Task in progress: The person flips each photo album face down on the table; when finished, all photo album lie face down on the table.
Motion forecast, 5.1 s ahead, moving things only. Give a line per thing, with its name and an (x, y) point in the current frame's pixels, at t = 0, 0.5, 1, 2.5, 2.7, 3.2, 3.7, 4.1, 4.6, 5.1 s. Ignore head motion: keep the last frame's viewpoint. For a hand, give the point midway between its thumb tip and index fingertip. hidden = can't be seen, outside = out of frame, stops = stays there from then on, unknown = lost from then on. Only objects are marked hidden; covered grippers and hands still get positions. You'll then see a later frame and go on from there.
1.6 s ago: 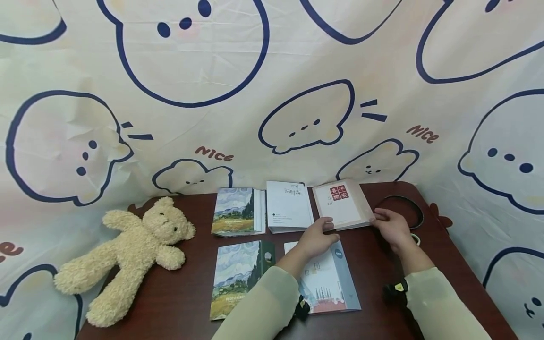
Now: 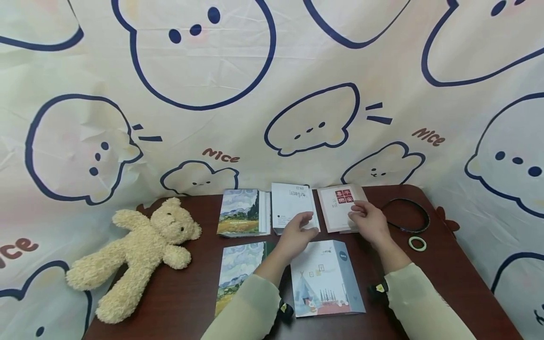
white photo album: (293, 207) (293, 207) (294, 207) (291, 207) (290, 206) (284, 203) (280, 200) (276, 199) (273, 198) (270, 197)
left hand: (310, 220) (290, 214) (276, 212) (270, 214) (270, 213) (266, 211) (264, 208) (263, 206) stops
right hand: (348, 208) (322, 207) (303, 213) (290, 220) (289, 220) (284, 218) (280, 217) (276, 216) (274, 217) (269, 220)

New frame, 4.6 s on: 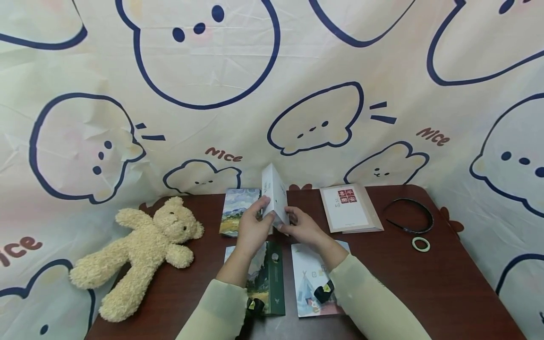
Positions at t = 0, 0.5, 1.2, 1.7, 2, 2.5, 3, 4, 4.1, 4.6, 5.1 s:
white photo album: (275, 197) (272, 197) (275, 197) (281, 196) (288, 196) (293, 198) (297, 202) (299, 206) stops
left hand: (266, 205) (268, 204) (266, 203) (274, 204) (282, 208) (287, 217) (291, 223) (293, 225) (293, 225) (291, 224) (288, 222)
right hand: (276, 217) (271, 220) (276, 210) (282, 205) (288, 205) (298, 206) (309, 207) (316, 216) stops

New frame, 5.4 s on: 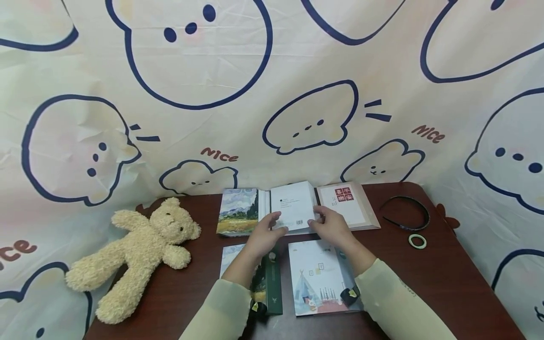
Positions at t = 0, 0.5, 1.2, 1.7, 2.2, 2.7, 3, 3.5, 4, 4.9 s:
green photo album with landscape painting: (242, 212) (242, 212) (242, 212) (242, 212) (242, 211) (242, 211) (239, 212) (234, 211) (230, 210) (226, 207)
left hand: (278, 220) (265, 218) (238, 218) (225, 219) (219, 220) (218, 221) (216, 222) (211, 221) (208, 219) (203, 213)
right hand: (307, 214) (297, 211) (273, 216) (256, 220) (246, 223) (244, 224) (243, 224) (239, 226) (237, 226) (230, 224)

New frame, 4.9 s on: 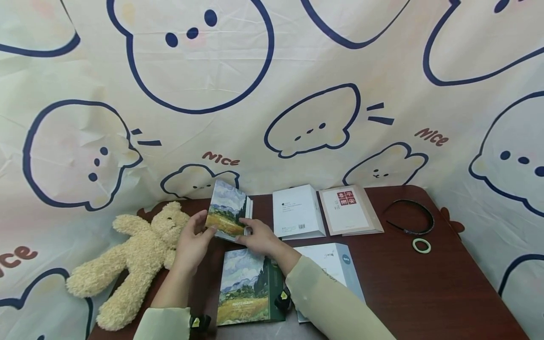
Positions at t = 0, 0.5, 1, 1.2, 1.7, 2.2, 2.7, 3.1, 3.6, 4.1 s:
green photo album with landscape painting: (228, 211) (226, 210) (227, 208) (227, 208) (230, 208) (234, 208) (241, 206) (248, 206) (250, 208) (247, 211)
left hand: (205, 217) (207, 215) (210, 214) (212, 214) (215, 216) (224, 221) (232, 223) (237, 224) stops
right hand: (232, 228) (228, 229) (225, 227) (224, 226) (226, 220) (233, 209) (242, 205) (250, 205) (256, 209) (258, 214)

